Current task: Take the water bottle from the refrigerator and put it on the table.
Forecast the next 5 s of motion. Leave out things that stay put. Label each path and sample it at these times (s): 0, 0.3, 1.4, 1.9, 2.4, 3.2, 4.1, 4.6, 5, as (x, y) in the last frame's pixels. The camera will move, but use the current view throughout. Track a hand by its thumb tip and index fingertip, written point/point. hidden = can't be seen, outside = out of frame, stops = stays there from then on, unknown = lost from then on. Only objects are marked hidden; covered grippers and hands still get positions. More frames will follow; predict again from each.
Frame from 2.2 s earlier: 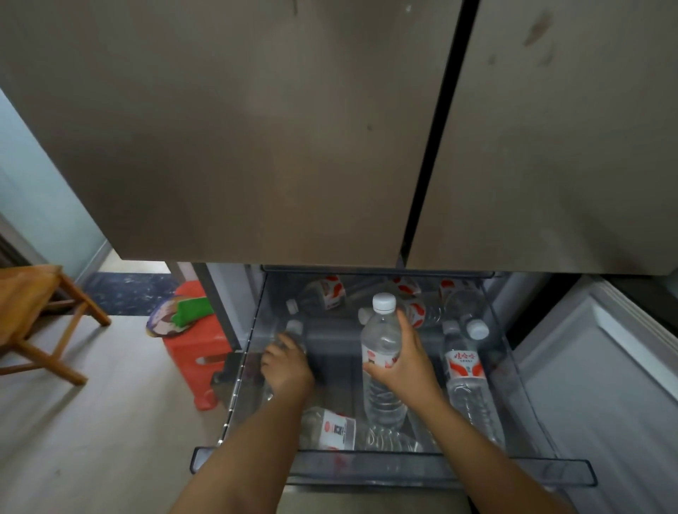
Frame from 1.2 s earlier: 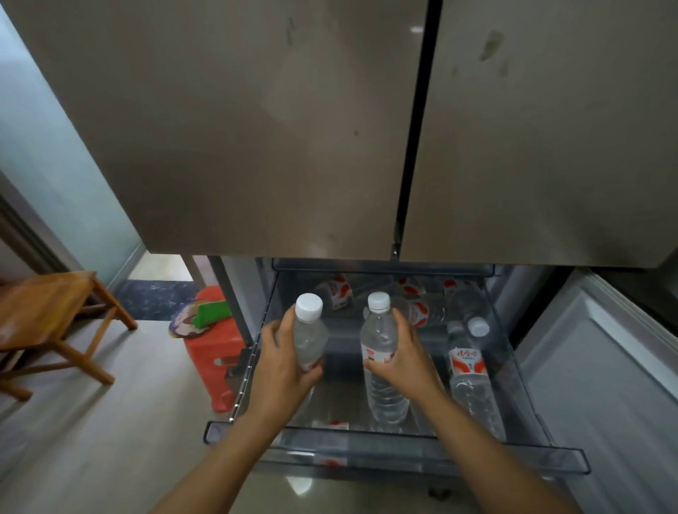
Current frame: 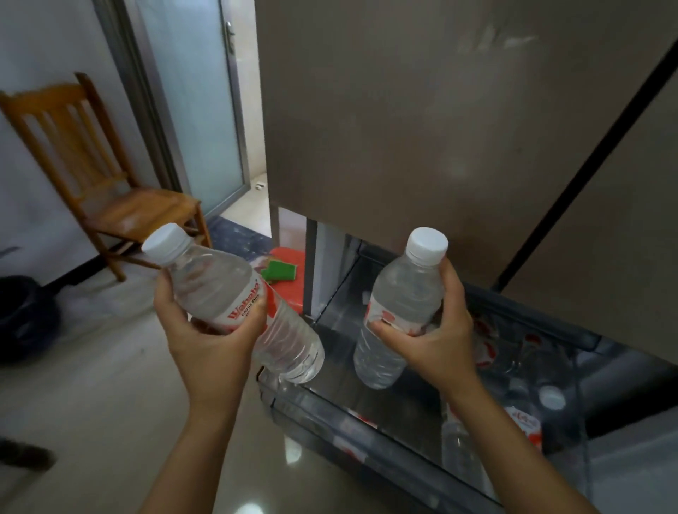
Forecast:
clear water bottle with red and white label: (398, 309) (313, 291) outside hidden hidden hidden hidden hidden hidden
clear water bottle with red and white label: (238, 305) (125, 351) hidden hidden hidden hidden hidden hidden hidden
left hand: (263, 299)/(178, 257) (157, 329)/(22, 306) unknown
right hand: (366, 329)/(426, 246) (283, 311)/(326, 224) unknown

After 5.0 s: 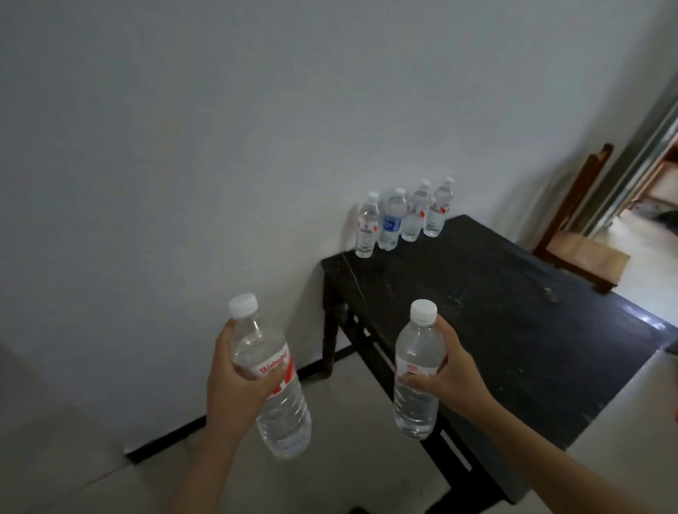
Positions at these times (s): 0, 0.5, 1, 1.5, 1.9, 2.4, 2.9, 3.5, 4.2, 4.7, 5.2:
clear water bottle with red and white label: (418, 369) (442, 291) (445, 273) (426, 235) (416, 226) (413, 225) (413, 227) (413, 227) (413, 227) hidden hidden
clear water bottle with red and white label: (269, 376) (339, 292) (379, 284) (391, 262) (391, 260) (389, 259) (387, 257) (387, 257) (387, 257) (387, 257) hidden
left hand: (289, 367)/(243, 313) (362, 274)/(341, 237) (398, 259)/(384, 249) (401, 246)/(393, 223) (401, 245)/(395, 221) (401, 246)/(390, 218) (400, 248)/(380, 220) (379, 255)/(368, 233) (415, 238)/(420, 232) (478, 337)/(512, 319) outside
right hand: (401, 378)/(422, 317) (428, 301)/(448, 260) (434, 278)/(452, 255) (416, 236)/(433, 222) (407, 229)/(424, 216) (403, 228)/(421, 214) (412, 244)/(437, 221) (441, 267)/(457, 244) (471, 322)/(501, 299) (465, 505)/(534, 509) unknown

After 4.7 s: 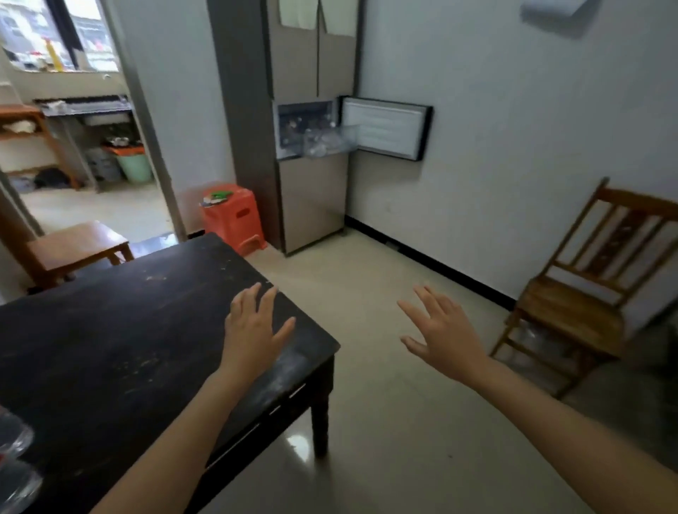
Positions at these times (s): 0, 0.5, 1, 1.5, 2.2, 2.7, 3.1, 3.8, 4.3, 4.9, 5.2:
left hand: (292, 316)/(272, 287) (530, 330)/(505, 294) (624, 319)/(599, 289) (642, 263)/(619, 244) (560, 218)/(544, 208) (483, 186)/(468, 180) (436, 144)/(417, 144) (379, 124)/(366, 124) (346, 127)/(338, 123) (326, 121)/(318, 126) (321, 125)/(314, 133)
right hand: (406, 350)/(406, 309) (676, 399)/outside outside outside (609, 219)/(600, 208) (524, 179)/(514, 171) (473, 141)/(466, 137) (403, 122)/(399, 112) (371, 122)/(368, 115) (347, 131)/(345, 127) (343, 125)/(342, 126)

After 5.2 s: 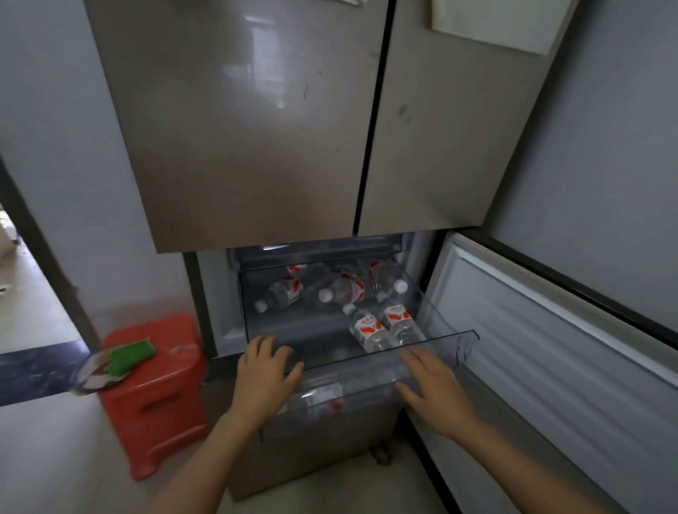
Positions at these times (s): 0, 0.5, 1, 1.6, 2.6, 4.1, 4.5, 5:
clear water bottle with red and white label: (372, 334) (372, 334) (371, 340) (375, 323) (384, 312) (381, 313) (381, 312) (386, 299)
clear water bottle with red and white label: (331, 399) (331, 399) (331, 399) (331, 399) (326, 392) (304, 337) (304, 328) (293, 299)
left hand: (302, 363)/(288, 359) (291, 367)/(278, 379) (289, 359)/(279, 373) (292, 360)/(283, 372) (296, 394)/(285, 392) (318, 341)/(284, 318) (316, 331)/(279, 302) (301, 299)/(257, 277)
right hand: (393, 380)/(398, 354) (357, 322)/(355, 306) (353, 342)/(349, 310) (364, 331)/(353, 293) (373, 321)/(376, 285) (371, 325)/(374, 287) (372, 325)/(374, 285) (371, 312)/(380, 269)

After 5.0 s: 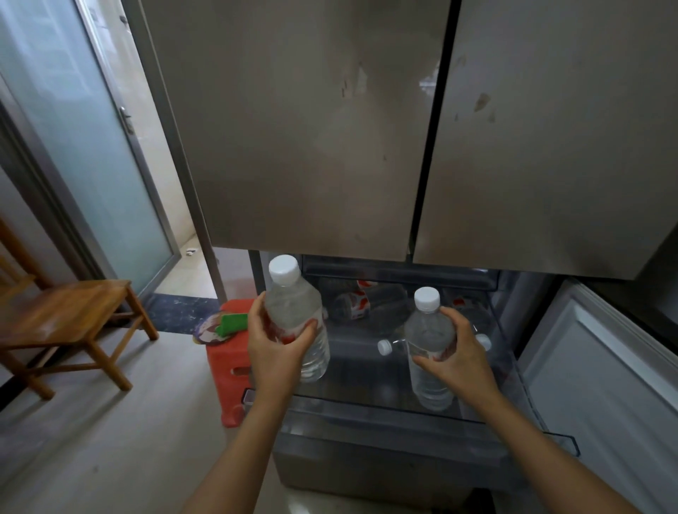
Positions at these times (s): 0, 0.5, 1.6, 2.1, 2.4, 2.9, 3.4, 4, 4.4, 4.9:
clear water bottle with red and white label: (430, 349) (394, 309) (195, 468) outside hidden hidden hidden hidden hidden hidden
clear water bottle with red and white label: (297, 319) (267, 332) outside hidden hidden hidden hidden hidden hidden hidden
left hand: (315, 321)/(274, 286) (268, 311)/(238, 282) outside unknown
right hand: (410, 358)/(431, 308) (374, 339)/(403, 247) (184, 495)/(133, 410) outside unknown

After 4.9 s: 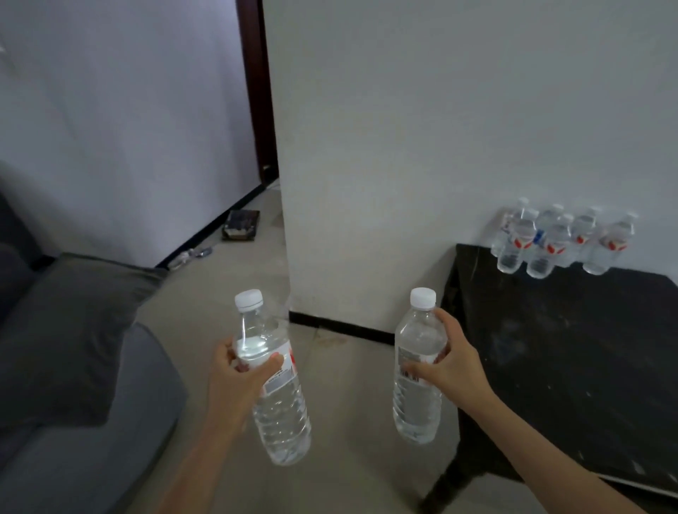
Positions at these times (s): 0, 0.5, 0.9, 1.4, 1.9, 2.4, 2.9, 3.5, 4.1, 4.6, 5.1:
clear water bottle with red and white label: (420, 365) (369, 276) (361, 242) (449, 244) (521, 259) (592, 286) (630, 293) (633, 250) (616, 252) stops
clear water bottle with red and white label: (272, 377) (273, 272) (290, 229) (380, 222) (465, 227) (548, 244) (594, 244) (594, 243) (586, 242) (581, 246) (581, 246)
left hand: (286, 356)/(255, 342) (282, 261)/(261, 253) (299, 223)/(286, 211) (390, 222)/(382, 208) (475, 232)/(472, 216) (559, 252)/(563, 238) (599, 257)/(597, 238) (604, 252)/(591, 238) (595, 251)/(579, 234) (599, 268)/(579, 265) (582, 264)/(579, 255)
right hand: (401, 365)/(426, 308) (352, 274)/(372, 240) (346, 239)/(372, 214) (437, 242)/(463, 217) (508, 256)/(545, 239) (574, 280)/(627, 274) (615, 285)/(662, 283) (621, 243)/(655, 237) (605, 246)/(637, 242) (614, 268)/(653, 258) (609, 279)/(629, 281)

